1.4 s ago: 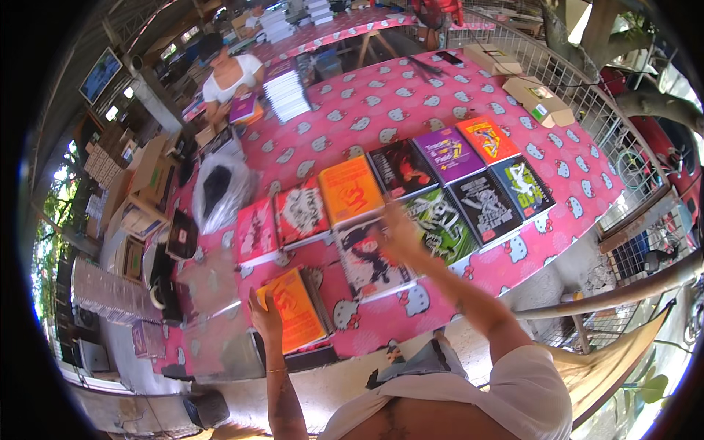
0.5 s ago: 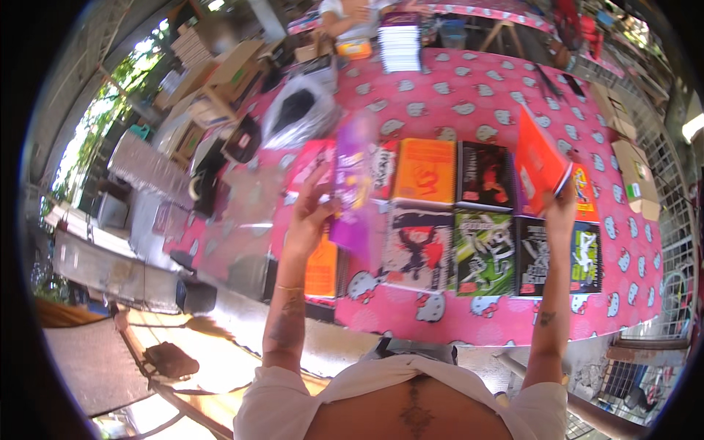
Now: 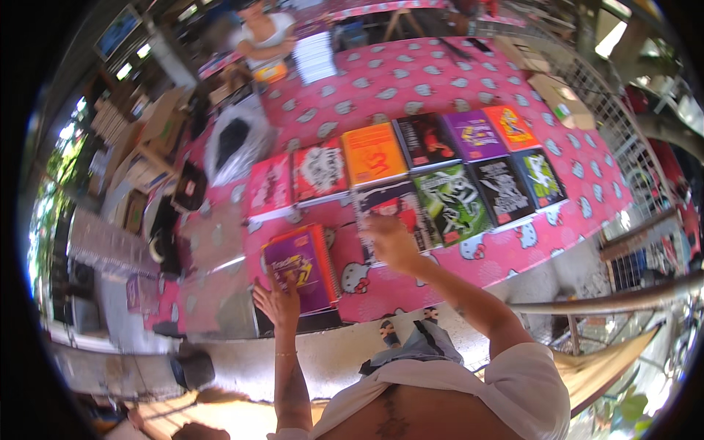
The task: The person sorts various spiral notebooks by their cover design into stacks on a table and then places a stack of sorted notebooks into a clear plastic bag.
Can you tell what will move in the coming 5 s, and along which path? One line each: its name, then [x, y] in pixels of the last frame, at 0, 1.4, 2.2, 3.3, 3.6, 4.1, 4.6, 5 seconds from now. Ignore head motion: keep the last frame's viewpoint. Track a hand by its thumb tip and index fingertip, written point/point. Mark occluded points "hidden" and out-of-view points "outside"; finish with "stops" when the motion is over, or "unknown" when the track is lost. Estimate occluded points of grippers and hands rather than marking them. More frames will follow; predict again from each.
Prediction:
black jiujitsu notebook: [503, 190] [303, 280] hidden hidden hidden hidden hidden hidden
grey and red karate notebook: [393, 212] [393, 212] [267, 284] hidden hidden hidden hidden hidden
green soccer notebook: [452, 205] [452, 205] [317, 265] [345, 269] hidden hidden hidden hidden
pink tennis notebook: [269, 185] [269, 185] [269, 185] [268, 281] [283, 277] [292, 265] [280, 265] [280, 265]
red and white baseball notebook: [319, 172] [319, 172] [319, 172] [334, 269] [331, 263] hidden hidden hidden
orange gymnastics notebook: [373, 154] [373, 154] [373, 154] [373, 154] [373, 154] [373, 154] [369, 152] [225, 173]
black and red sports notebook: [426, 140] [426, 140] [426, 140] [426, 140] [426, 140] [426, 140] [422, 141] [391, 145]
left hand: [287, 279]/[263, 270] [316, 241]/[307, 226] [268, 233]/[267, 237] [291, 240]/[289, 224] [275, 268]/[275, 256] [282, 253]/[269, 240] [365, 172]/[349, 176] [171, 161]/[169, 150]
right hand: [376, 241]/[363, 231] [357, 268]/[352, 232] [333, 304]/[321, 292] [337, 258]/[353, 242] [324, 252]/[340, 235] [329, 248]/[347, 221] [429, 155]/[453, 138] [424, 168]/[423, 134]

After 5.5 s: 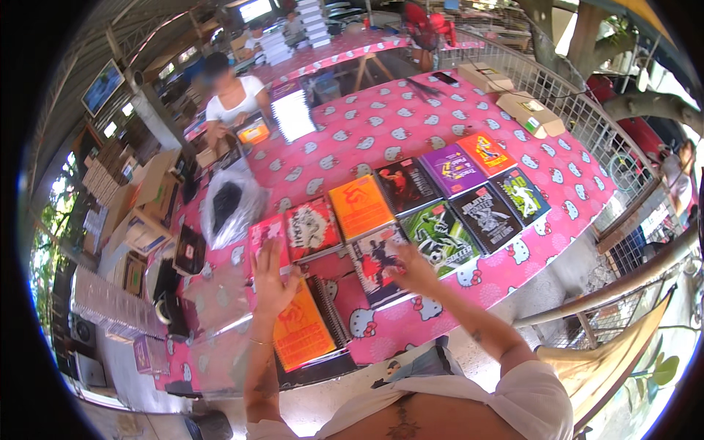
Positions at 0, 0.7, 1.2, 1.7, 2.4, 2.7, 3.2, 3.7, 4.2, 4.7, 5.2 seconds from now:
purple Track & Field notebook: [453, 169] [428, 199] [287, 181] [272, 346] [409, 339] [409, 339] [409, 339] hidden hidden hidden hidden
red-orange volleyball notebook: [486, 154] [484, 158] [438, 167] [307, 345] [307, 345] [307, 345] hidden hidden hidden hidden hidden
black jiujitsu notebook: [486, 217] [486, 217] [486, 217] [486, 217] [486, 217] [473, 213] [396, 286] [283, 321] [286, 315] hidden hidden
navy and lime badminton notebook: [521, 195] [521, 195] [521, 195] [521, 195] [521, 195] [509, 190] [484, 192] [316, 307] [319, 300] hidden hidden
grey and red karate notebook: [380, 264] [380, 264] [380, 264] [380, 264] [380, 264] [380, 264] [380, 264] [380, 264] [388, 266] [257, 311] [315, 315]
green soccer notebook: [440, 238] [440, 238] [440, 238] [440, 238] [440, 238] [440, 238] [440, 238] [440, 238] [439, 235] [318, 307] [348, 297]
left hand: [293, 265]/[282, 243] [423, 203]/[417, 175] [263, 218]/[238, 196] [289, 330]/[257, 313] [303, 294]/[274, 276] [490, 253]/[495, 232] [350, 298]/[349, 280] [308, 365]/[295, 344] [401, 301]/[399, 288] [278, 364]/[271, 345] [276, 275]/[278, 258]
right hand: [387, 273]/[391, 240] [495, 162]/[508, 148] [458, 175]/[476, 138] [323, 318]/[326, 287] [509, 218]/[515, 203] [490, 210]/[496, 201] [507, 200]/[500, 187] [338, 305]/[313, 310] [430, 248]/[427, 231] [337, 307]/[315, 312] [333, 244]/[321, 233]

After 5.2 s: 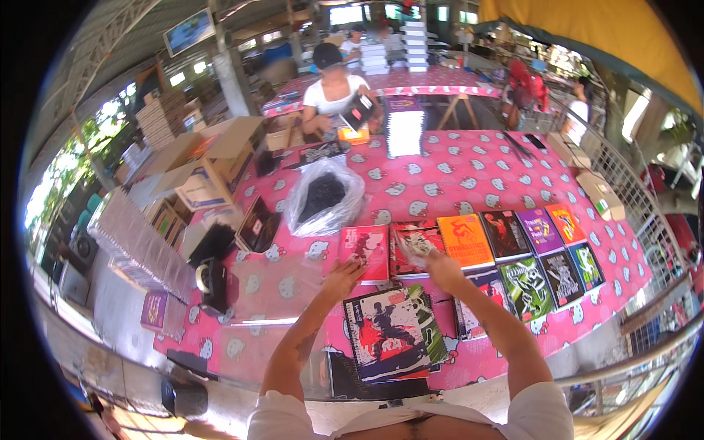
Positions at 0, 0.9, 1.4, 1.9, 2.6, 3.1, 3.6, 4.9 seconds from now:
pink tennis notebook: [364, 252] [406, 340] [406, 340] [406, 340] hidden hidden hidden hidden
red and white baseball notebook: [417, 246] [435, 328] hidden hidden hidden hidden hidden hidden
orange gymnastics notebook: [465, 241] [465, 241] [442, 240] [343, 229] [379, 327] [380, 327] [371, 337] [371, 337]
black and red sports notebook: [505, 234] [505, 234] [497, 213] [414, 311] [420, 319] [415, 327] hidden hidden
purple Track & Field notebook: [540, 230] [540, 230] [540, 230] [540, 230] [540, 230] [540, 230] [540, 230] [282, 320]
red-orange volleyball notebook: [567, 224] [567, 224] [567, 224] [567, 224] [567, 224] [567, 224] [567, 224] [429, 293]
left hand: [358, 283]/[366, 267] [458, 266]/[448, 252] [424, 247]/[412, 237] [318, 276]/[310, 250] [344, 310]/[347, 299] [362, 326]/[361, 312] [358, 313]/[330, 292] [307, 327]/[303, 302]
right hand: [430, 269]/[421, 256] [485, 244]/[498, 232] [512, 218]/[510, 204] [445, 316]/[433, 306] [425, 290]/[418, 283] [402, 288]/[401, 277] [418, 277]/[409, 250] [446, 308]/[437, 300]

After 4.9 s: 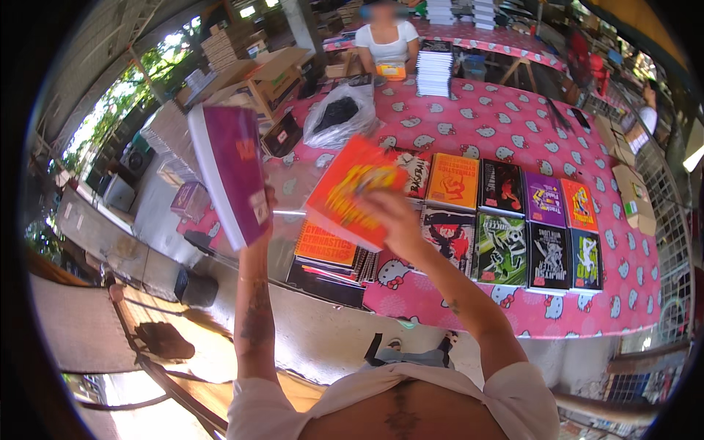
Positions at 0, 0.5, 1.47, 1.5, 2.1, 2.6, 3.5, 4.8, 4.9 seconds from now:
purple Track & Field notebook: [231, 174] [331, 226] [331, 226] [331, 226] hidden hidden hidden hidden hidden
red-orange volleyball notebook: [357, 192] [364, 241] [364, 241] [364, 241] [364, 241] hidden hidden hidden hidden
black jiujitsu notebook: [549, 256] [549, 256] [276, 189] [269, 183] [312, 234] [312, 234] hidden hidden hidden
navy and lime badminton notebook: [585, 260] [585, 260] [412, 182] [391, 183] [358, 212] hidden hidden hidden hidden
grey and red karate notebook: [447, 242] [447, 242] [447, 242] [447, 242] [447, 242] [348, 229] [357, 228] hidden hidden
green soccer notebook: [500, 249] [500, 249] [500, 249] [500, 249] [500, 249] [512, 215] [395, 225] hidden hidden
pink tennis notebook: [351, 164] [351, 164] [351, 164] [351, 164] [351, 164] [351, 164] [340, 166] [327, 208] [327, 208]
red and white baseball notebook: [412, 173] [412, 173] [412, 173] [412, 173] [412, 173] [412, 173] [414, 161] [369, 209] [369, 209]
left hand: [249, 186]/[256, 171] [454, 255]/[453, 228] [271, 90]/[281, 91] [273, 89]/[280, 92] [436, 274]/[447, 256] [275, 192]/[292, 180] [328, 169]/[325, 162] [452, 196]/[433, 180] [443, 192]/[423, 180]
right hand: [380, 218]/[361, 199] [539, 244]/[554, 234] [444, 204]/[465, 165] [415, 201]/[440, 164] [474, 254]/[498, 237] [514, 211]/[529, 184] [424, 175]/[426, 172] [489, 210]/[515, 188] [494, 208]/[518, 184]

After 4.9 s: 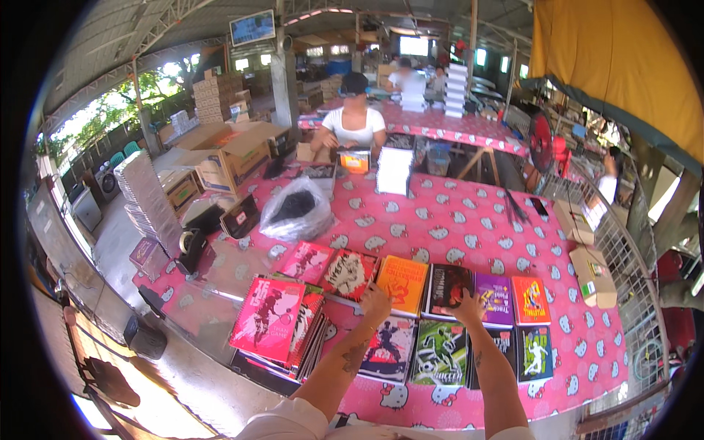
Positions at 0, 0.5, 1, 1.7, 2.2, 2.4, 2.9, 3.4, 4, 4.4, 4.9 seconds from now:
orange gymnastics notebook: [401, 284] [397, 290] [225, 305] [262, 312] [260, 313] [260, 311] [276, 308] [268, 311] stops
black and red sports notebook: [450, 290] [492, 280] [283, 324] [288, 334] [288, 334] [288, 334] [279, 347] hidden hidden hidden hidden
purple Track & Field notebook: [494, 299] [494, 299] [494, 299] [494, 299] [494, 299] [494, 299] [494, 299] [494, 299] [444, 311] [457, 290] [189, 233]
red-orange volleyball notebook: [530, 299] [530, 299] [530, 299] [530, 299] [530, 299] [530, 299] [530, 299] [530, 299] [524, 299] [534, 289] [290, 284]
left hand: [390, 296]/[370, 284] [366, 274]/[362, 262] [262, 265]/[267, 263] [298, 377]/[288, 351] [289, 367]/[282, 344] [291, 368]/[287, 343] [265, 302]/[276, 292] [226, 306]/[220, 277] [447, 301]/[459, 273] [455, 285]/[457, 271] [185, 243]/[188, 221]
right hand: [440, 312]/[467, 286] [477, 292]/[488, 280] [297, 328]/[312, 305] [272, 279]/[294, 276] [271, 278]/[297, 278] [270, 276]/[295, 278] [303, 306]/[331, 289] [411, 311]/[435, 295] [523, 298]/[536, 298] [542, 299]/[554, 292] [326, 315]/[340, 282]

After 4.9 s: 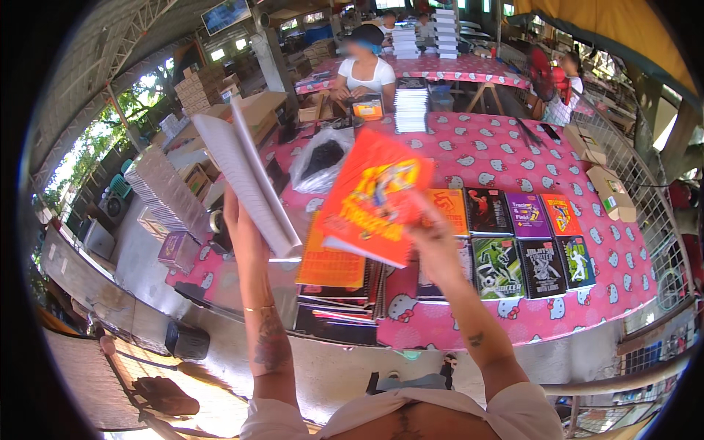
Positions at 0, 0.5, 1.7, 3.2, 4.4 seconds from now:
purple Track & Field notebook: [249, 176] [335, 247] [341, 259] hidden hidden
red-orange volleyball notebook: [374, 198] [373, 250] [373, 250] hidden hidden
black jiujitsu notebook: [542, 266] [542, 266] [227, 170] [327, 269] hidden
navy and lime badminton notebook: [575, 261] [575, 261] [488, 178] hidden hidden
grey and red karate notebook: [456, 264] [456, 264] [456, 264] [213, 196] hidden
green soccer notebook: [497, 267] [497, 267] [497, 267] [354, 211] hidden
pink tennis notebook: [350, 201] [350, 201] [350, 201] hidden [357, 221]
red and white baseball notebook: [395, 205] [395, 205] [395, 205] hidden [398, 224]
left hand: [246, 187]/[240, 170] [341, 243]/[315, 211] [230, 234]/[215, 208] [226, 277]/[200, 240] [325, 253]/[331, 236]
right hand: [404, 232]/[411, 197] [393, 257]/[406, 233] [475, 215]/[474, 208] [394, 254]/[366, 244] [409, 200]/[403, 196]

